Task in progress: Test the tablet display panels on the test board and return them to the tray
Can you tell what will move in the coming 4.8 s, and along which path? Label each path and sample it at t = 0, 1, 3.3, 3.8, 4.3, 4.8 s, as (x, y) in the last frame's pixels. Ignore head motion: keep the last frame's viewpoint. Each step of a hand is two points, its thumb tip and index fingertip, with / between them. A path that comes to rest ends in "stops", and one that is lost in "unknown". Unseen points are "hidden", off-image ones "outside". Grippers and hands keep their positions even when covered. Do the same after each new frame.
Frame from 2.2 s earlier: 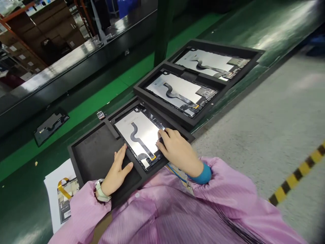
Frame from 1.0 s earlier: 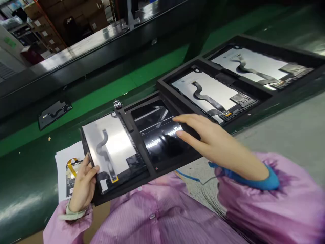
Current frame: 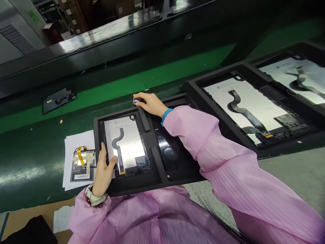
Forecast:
orange ribbon cable of the test board: (80, 155) (80, 155) (76, 145) (80, 146) (92, 147) (101, 153)
left hand: (114, 153)/(102, 142) (112, 155)/(102, 142) (80, 144)/(90, 145) (83, 144)/(91, 147) (95, 148)/(99, 150) (103, 150)/(104, 154)
right hand: (136, 103)/(132, 98) (137, 103)/(132, 98) (121, 152)/(118, 126) (116, 137)/(112, 142) (110, 156)/(118, 157) (111, 156)/(116, 159)

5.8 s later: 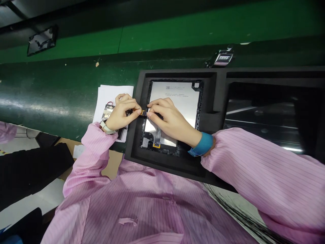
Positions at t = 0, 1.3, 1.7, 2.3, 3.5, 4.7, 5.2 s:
silver-backed display panel with black flex cable: (172, 117) (172, 117) (172, 117) (172, 117) (172, 117) (163, 111) (121, 106)
orange ribbon cable of the test board: (141, 113) hidden hidden (124, 103) (124, 103) (124, 103) hidden
right hand: (147, 113)/(151, 120) (150, 90)/(136, 105) unknown

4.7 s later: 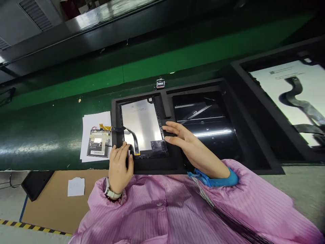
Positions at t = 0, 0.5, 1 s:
silver-backed display panel with black flex cable: (142, 127) (106, 130) (106, 130)
left hand: (130, 155)/(131, 145) (78, 136)/(92, 122) (89, 141)/(91, 124)
right hand: (165, 137)/(165, 123) (112, 156)/(110, 130) (115, 158)/(113, 138)

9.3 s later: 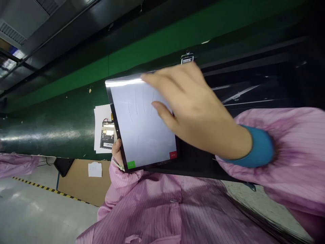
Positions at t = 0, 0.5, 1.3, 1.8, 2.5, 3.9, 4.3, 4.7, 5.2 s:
silver-backed display panel with black flex cable: (142, 121) (139, 122) (161, 125) (165, 123) (166, 126) (166, 131) (159, 129) stops
right hand: (153, 103)/(138, 84) (157, 90)/(150, 52) (154, 83)/(144, 59) (150, 87)/(147, 70) (148, 91)/(145, 73) (167, 113)/(166, 97) (138, 138)/(138, 133) (135, 132)/(136, 134) (131, 128)/(133, 132)

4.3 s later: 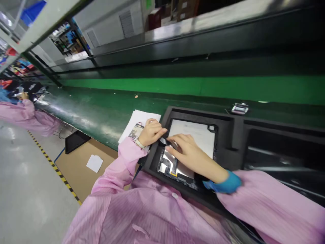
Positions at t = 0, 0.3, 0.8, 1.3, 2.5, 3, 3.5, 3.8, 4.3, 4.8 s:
silver-backed display panel with black flex cable: (188, 152) (188, 152) (188, 152) (188, 152) (183, 129) (222, 100) (304, 41) stops
silver-backed display panel with black flex cable: (287, 161) (287, 161) (287, 161) (287, 161) (287, 161) (287, 161) (287, 161) (287, 161) outside hidden
orange ribbon cable of the test board: hidden hidden hidden (160, 128) hidden hidden hidden (166, 106) stops
left hand: (166, 129)/(158, 136) (164, 127)/(159, 135) (163, 130)/(159, 136) (160, 123)/(157, 130) (172, 124)/(163, 119) unknown
right hand: (169, 146)/(168, 143) (167, 141)/(165, 143) (162, 136)/(163, 140) (168, 129)/(167, 135) (281, 155)/(280, 125) (289, 210)/(287, 188) (312, 209)/(322, 195) (288, 196)/(319, 191) (251, 196)/(306, 184) unknown

